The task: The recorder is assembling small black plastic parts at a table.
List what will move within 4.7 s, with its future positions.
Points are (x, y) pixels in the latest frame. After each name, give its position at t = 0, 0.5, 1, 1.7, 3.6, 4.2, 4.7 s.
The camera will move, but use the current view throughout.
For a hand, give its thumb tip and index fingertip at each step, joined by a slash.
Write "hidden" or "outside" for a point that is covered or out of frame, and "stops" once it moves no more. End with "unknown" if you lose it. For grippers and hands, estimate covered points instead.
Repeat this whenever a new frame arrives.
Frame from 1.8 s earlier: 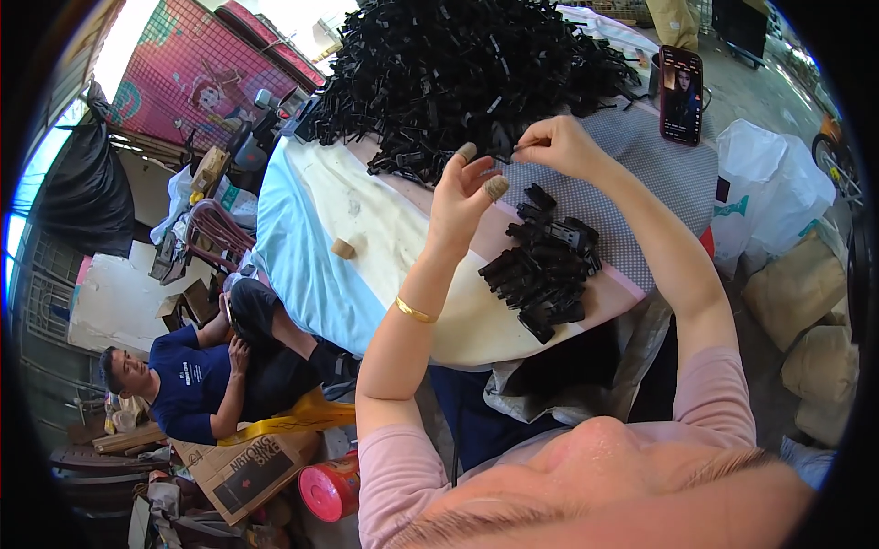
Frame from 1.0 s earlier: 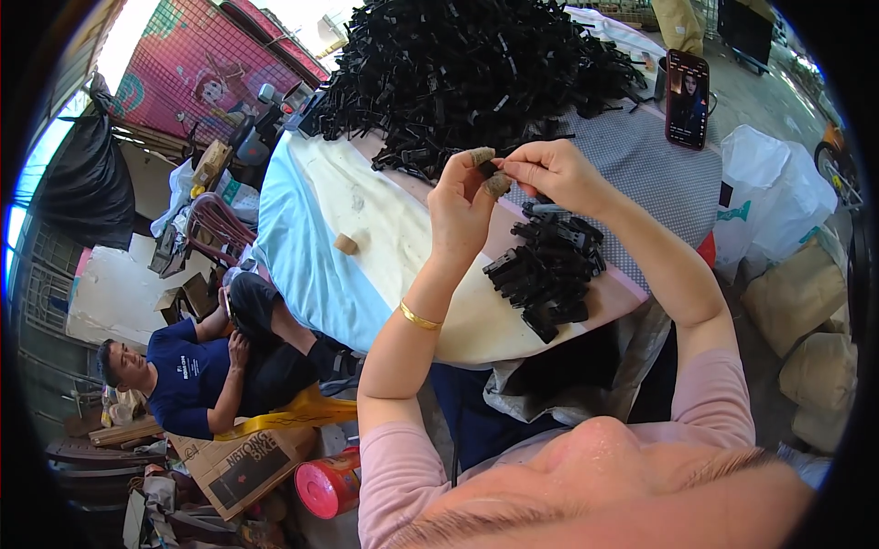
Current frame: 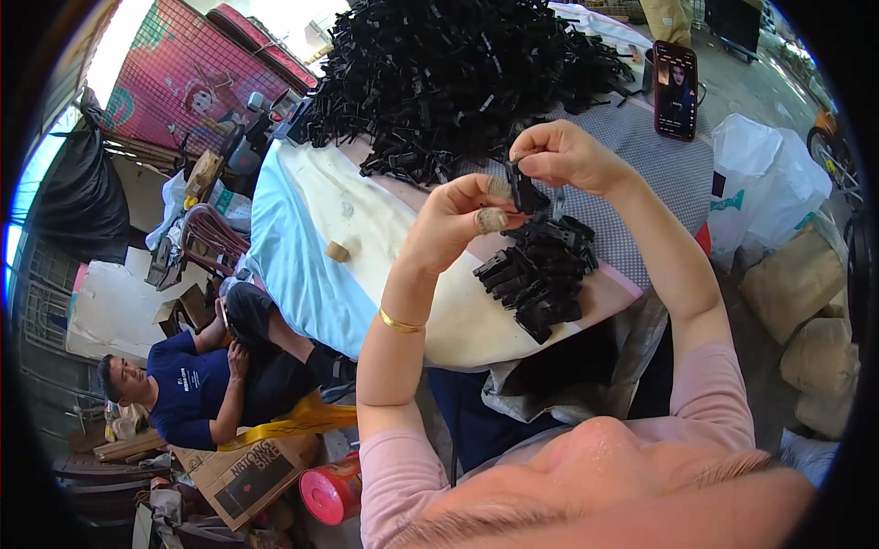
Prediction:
small black plastic part: (521, 187) (482, 170) (485, 173) (531, 198) hidden hidden hidden
small black plastic part: hidden hidden hidden (530, 129) (509, 178) (493, 172) (488, 171)
left hand: (503, 216)/(504, 188) (491, 183)/(479, 180) (487, 185)/(476, 169) (513, 194)/(506, 172) (501, 197)/(470, 142) (496, 189)/(494, 179) (494, 185)/(483, 174)
right hand: (519, 161)/(510, 163) (504, 164)/(502, 166) (496, 176)/(498, 184) (556, 132)/(556, 131) (509, 171)/(505, 162) (509, 158)/(500, 157) (500, 171)/(503, 180)

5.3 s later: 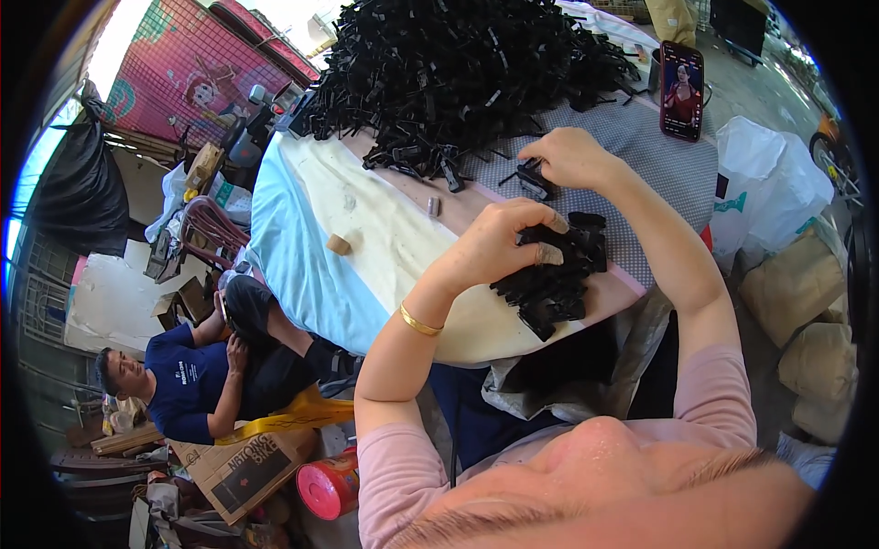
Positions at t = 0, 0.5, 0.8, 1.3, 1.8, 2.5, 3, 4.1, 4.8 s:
small black plastic part: (533, 178) (499, 152) (481, 162) (491, 160) (490, 164) (499, 168) (485, 169) (488, 214) (487, 223)
small black plastic part: hidden hidden hidden hidden hidden hidden hidden (492, 146) (473, 160)
left hand: (548, 248)/(552, 221) (519, 197)/(482, 130) (510, 181)/(473, 146) (500, 174)/(485, 159) (494, 174)/(483, 162) (504, 180)/(498, 151) (500, 178)/(481, 160) (496, 197)/(495, 190) (492, 172)/(480, 147)
right hand: (542, 162)/(525, 151) (504, 172)/(511, 175) (507, 155)/(505, 167) (505, 164)/(502, 168) (502, 164)/(503, 177) (506, 169)/(510, 160) (503, 168)/(498, 179) (505, 152)/(508, 148) (500, 155)/(492, 161)

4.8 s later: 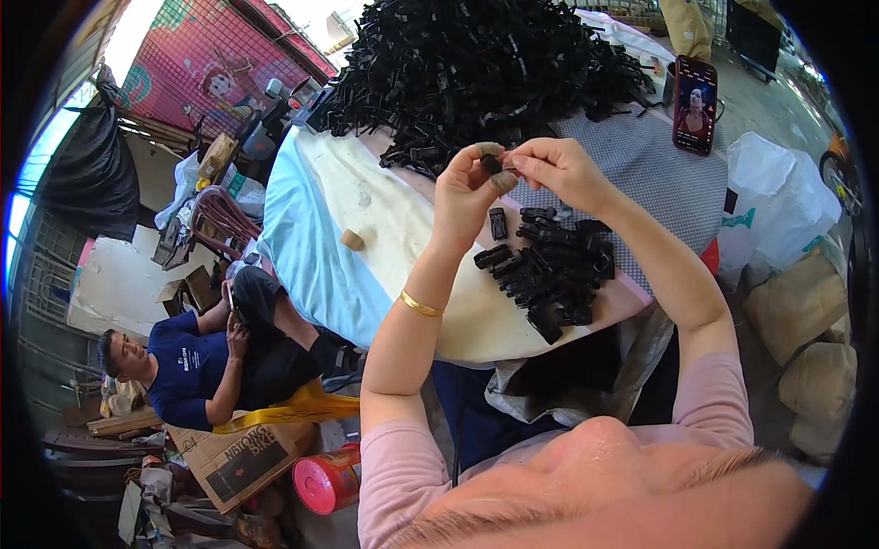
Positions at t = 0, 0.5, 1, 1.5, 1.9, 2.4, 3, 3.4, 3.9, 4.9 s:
small black plastic part: (490, 163) (497, 173) (512, 171) (530, 187) (509, 162) (505, 169) (533, 225) hidden hidden hidden
small black plastic part: hidden hidden hidden hidden hidden hidden (541, 141) (495, 156) stops
left hand: (509, 175)/(498, 151) (507, 179)/(499, 159) (521, 199)/(500, 140) (520, 201)/(520, 187) (510, 178)/(505, 168) (509, 180)/(502, 173) (538, 223)/(526, 212) (496, 167)/(496, 141) (505, 175)/(487, 148) (494, 165)/(490, 153)
right hand: (517, 160)/(509, 165) (512, 168)/(506, 179) (520, 178)/(521, 165) (536, 183)/(525, 170) (532, 158)/(526, 156) (519, 173)/(522, 181) (563, 145)/(562, 142) (511, 190)/(509, 180) (528, 155)/(522, 161) (514, 172)/(518, 174)

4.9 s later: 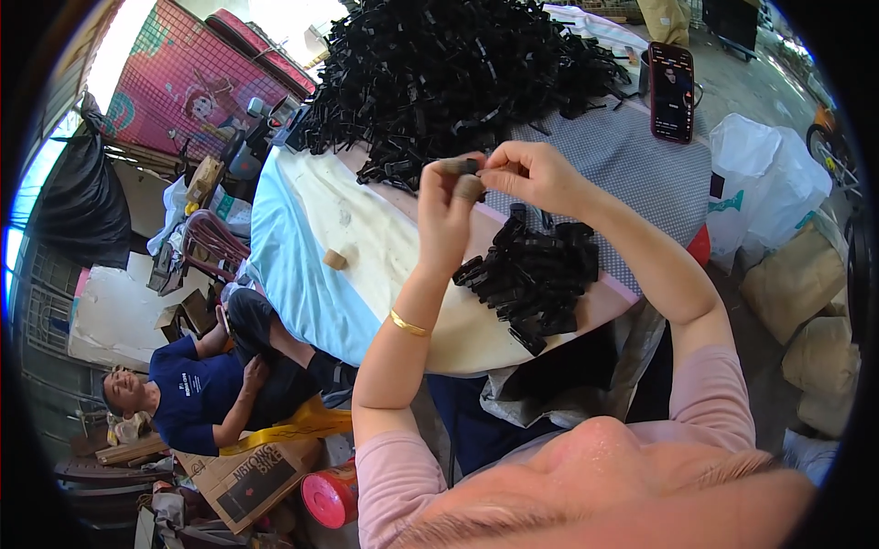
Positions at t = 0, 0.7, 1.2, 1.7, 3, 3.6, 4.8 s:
small black plastic part: (471, 166) (485, 176) (471, 180) (519, 207) hidden hidden hidden
small black plastic part: hidden hidden hidden (543, 104) (485, 181) (477, 167) (467, 178)
left hand: (465, 175)/(461, 163) (497, 195)/(486, 164) (485, 187)/(471, 170) (522, 224)/(517, 187) (487, 201)/(484, 183) (485, 184)/(470, 173) (448, 173)/(455, 153)
right hand: (486, 180)/(491, 181) (490, 183)/(495, 179) (487, 179)/(486, 190) (551, 109)/(551, 103) (486, 180)/(475, 174) (487, 169)/(489, 171) (489, 190)/(492, 174)

